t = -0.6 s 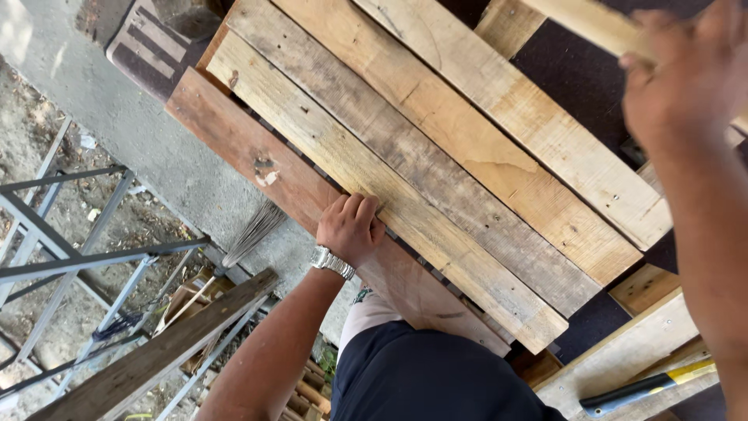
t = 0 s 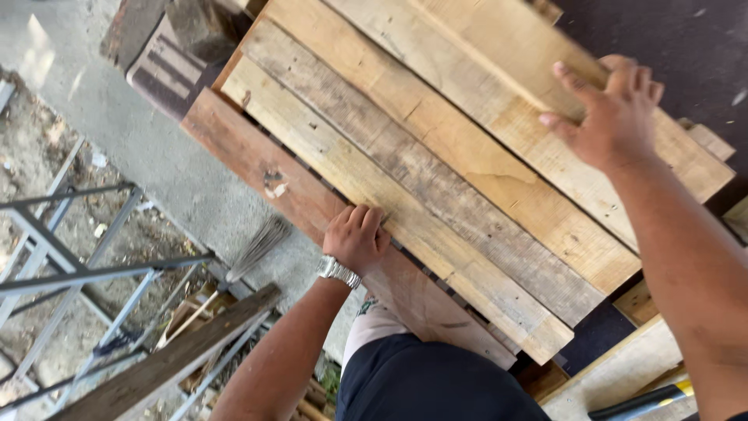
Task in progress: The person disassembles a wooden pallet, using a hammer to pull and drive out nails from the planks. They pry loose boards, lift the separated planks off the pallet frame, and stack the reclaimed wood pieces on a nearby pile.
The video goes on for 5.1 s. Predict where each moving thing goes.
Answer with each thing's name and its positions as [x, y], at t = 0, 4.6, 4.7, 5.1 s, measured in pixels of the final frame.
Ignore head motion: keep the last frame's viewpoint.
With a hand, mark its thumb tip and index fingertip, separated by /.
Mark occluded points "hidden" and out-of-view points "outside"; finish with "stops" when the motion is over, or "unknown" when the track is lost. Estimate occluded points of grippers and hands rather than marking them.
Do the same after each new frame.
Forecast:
wide tan plank: [543, 70] [488, 91] stops
left hand: [380, 229]/[380, 216] outside stops

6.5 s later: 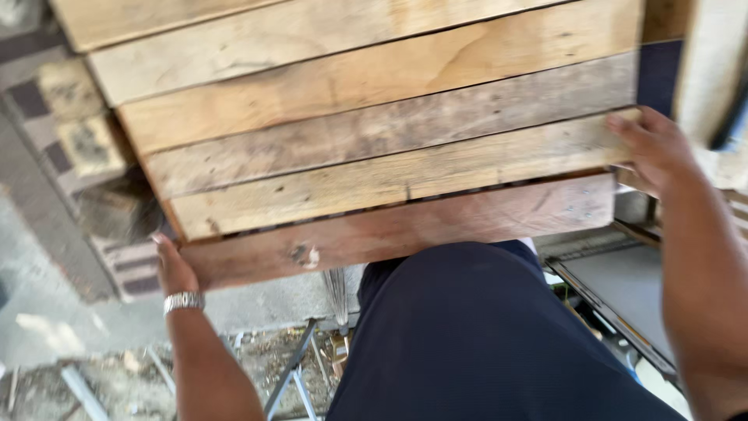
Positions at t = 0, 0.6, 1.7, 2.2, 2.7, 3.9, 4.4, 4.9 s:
wooden pallet frame with reddish board: [403, 232] [411, 222] [422, 237] [464, 267] [474, 291] [500, 108] [532, 42] outside
wide tan plank: [175, 14] [175, 14] [175, 14] [336, 47] [297, 129] [289, 239] [351, 219] [325, 180]
pale cream plank: [339, 26] [339, 26] [339, 26] [368, 96] [338, 167] [324, 207] [384, 189] [360, 143]
orange-tan plank: [380, 72] [380, 72] [380, 72] [397, 133] [374, 188] [360, 181] [419, 158] [391, 111]
weathered grey plank: [397, 126] [397, 126] [397, 126] [424, 176] [409, 219] [397, 156] [454, 128] [425, 71]
yellowish plank with dark marks: [409, 175] [410, 165] [406, 192] [435, 224] [436, 258] [444, 140] [497, 105] [467, 45]
left hand: [161, 231]/[172, 233] [168, 226]/[168, 219] [215, 242]/[225, 245] [264, 313]/[269, 314] [312, 370]/[319, 366] [473, 299]/[485, 293] [575, 213]/[559, 208] [366, 297]/[362, 292]

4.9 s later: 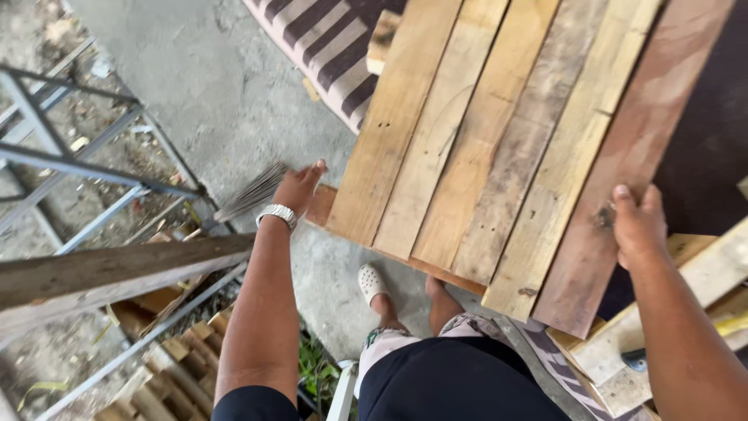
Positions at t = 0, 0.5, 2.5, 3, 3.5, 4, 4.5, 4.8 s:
wooden pallet frame with reddish board: [637, 146] [607, 158] [708, 45] outside outside [437, 94] stops
wide tan plank: [397, 105] [370, 123] [434, 130] [441, 130] [436, 134] [440, 125] [419, 128] [418, 128]
pale cream plank: [450, 115] [415, 130] [478, 95] [473, 91] [469, 97] [468, 89] stops
orange-tan plank: [493, 123] [458, 136] [526, 66] [497, 50] [499, 59] [497, 49] stops
weathered grey plank: [540, 131] [500, 148] [586, 65] [531, 5] outside outside stops
yellowish plank with dark marks: [581, 146] [549, 158] [648, 60] outside outside outside stops
left hand: [325, 168]/[322, 168] [310, 235]/[316, 241] [380, 191]/[389, 176] outside/[283, 10] outside outside outside outside
right hand: [620, 186]/[638, 178] [603, 195]/[614, 184] [612, 242]/[631, 230] [587, 216]/[602, 229] [569, 229]/[573, 248] [560, 242]/[592, 256] [538, 284]/[561, 278] [530, 284]/[549, 284]

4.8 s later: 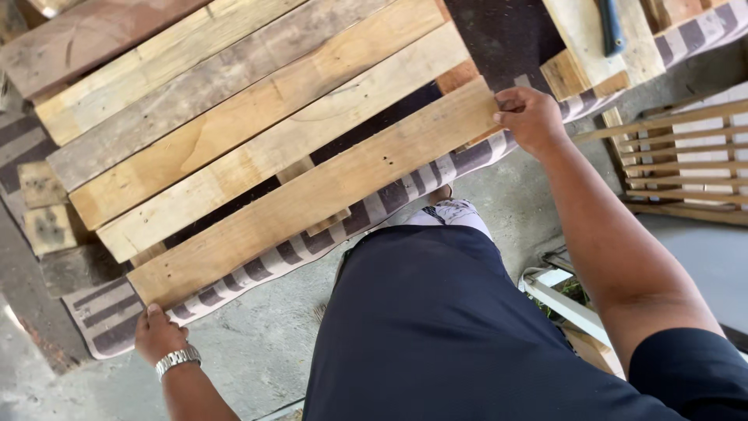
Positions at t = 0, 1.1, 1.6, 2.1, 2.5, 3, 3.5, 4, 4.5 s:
wide tan plank: [321, 191] [342, 183] [344, 181] [330, 193] [330, 193] [321, 197] [326, 194] [329, 200] [325, 200]
left hand: [151, 305]/[160, 302] [161, 301]/[154, 296] [159, 304]/[163, 301] [161, 301]/[161, 299] [161, 310]/[164, 308] [312, 253]/[263, 211] [330, 223]/[293, 179] stops

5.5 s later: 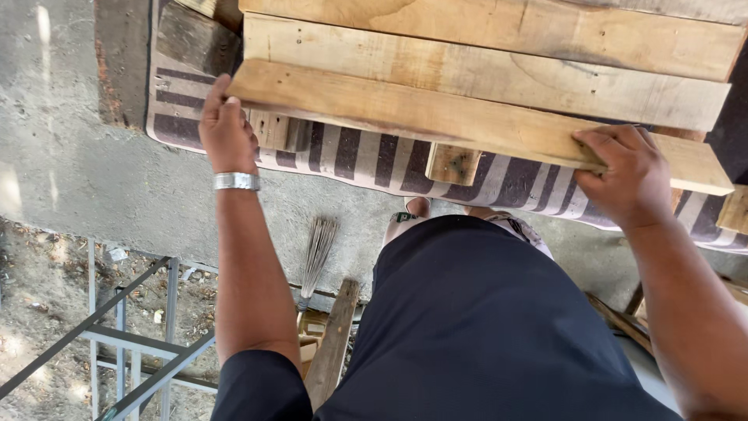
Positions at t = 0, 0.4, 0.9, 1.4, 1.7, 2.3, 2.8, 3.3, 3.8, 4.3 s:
wooden pallet frame with reddish board: [453, 161] [453, 161] [466, 142] [475, 137] [469, 131] [464, 131] [464, 141] [461, 134] outside outside
wide tan plank: [467, 123] [463, 90] [482, 97] [512, 101] [509, 88] [509, 83] [544, 89] outside outside outside
left hand: [234, 102]/[226, 77] [280, 128]/[235, 112] [299, 146]/[245, 124] [295, 146]/[246, 128] [296, 145]/[249, 128] [297, 142]/[246, 124] [293, 143]/[244, 126] [294, 144]/[241, 125] [355, 126]/[321, 103] [439, 105]/[415, 106]
right hand: [585, 166]/[584, 139] [604, 123]/[618, 104] [611, 128]/[621, 110] [606, 130]/[616, 110] [609, 120]/[617, 98] [607, 117]/[617, 96] [614, 122]/[625, 99] outside outside [741, 90]/outside

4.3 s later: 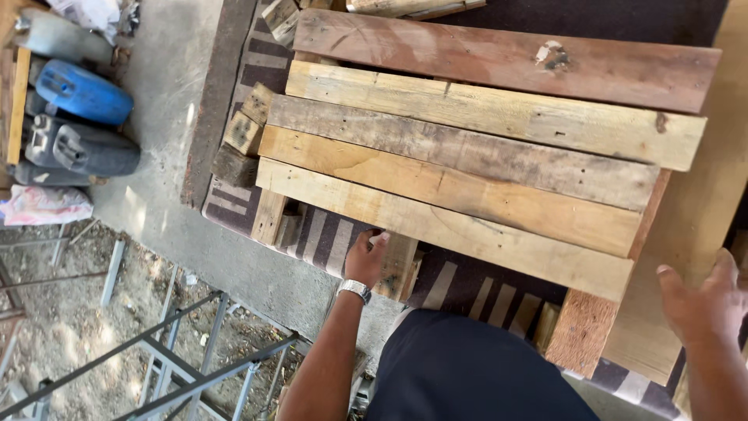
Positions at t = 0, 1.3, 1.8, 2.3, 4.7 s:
pale cream plank: [432, 225] [410, 207] [409, 215] [404, 234] hidden
orange-tan plank: [442, 187] [449, 191] [426, 190] [422, 211] [623, 251]
weathered grey plank: [453, 150] [453, 150] [453, 150] [422, 160] hidden
yellowish plank with dark marks: [482, 113] [482, 113] [492, 125] [470, 159] [682, 307]
left hand: [385, 235]/[375, 230] [391, 199]/[395, 210] [383, 203]/[387, 206] [380, 221]/[384, 222] [321, 338]/[326, 333]
right hand: [672, 266]/[718, 256] [479, 137]/[515, 83] [486, 137]/[512, 110] [465, 184]/[508, 143] [615, 249]/[638, 214]

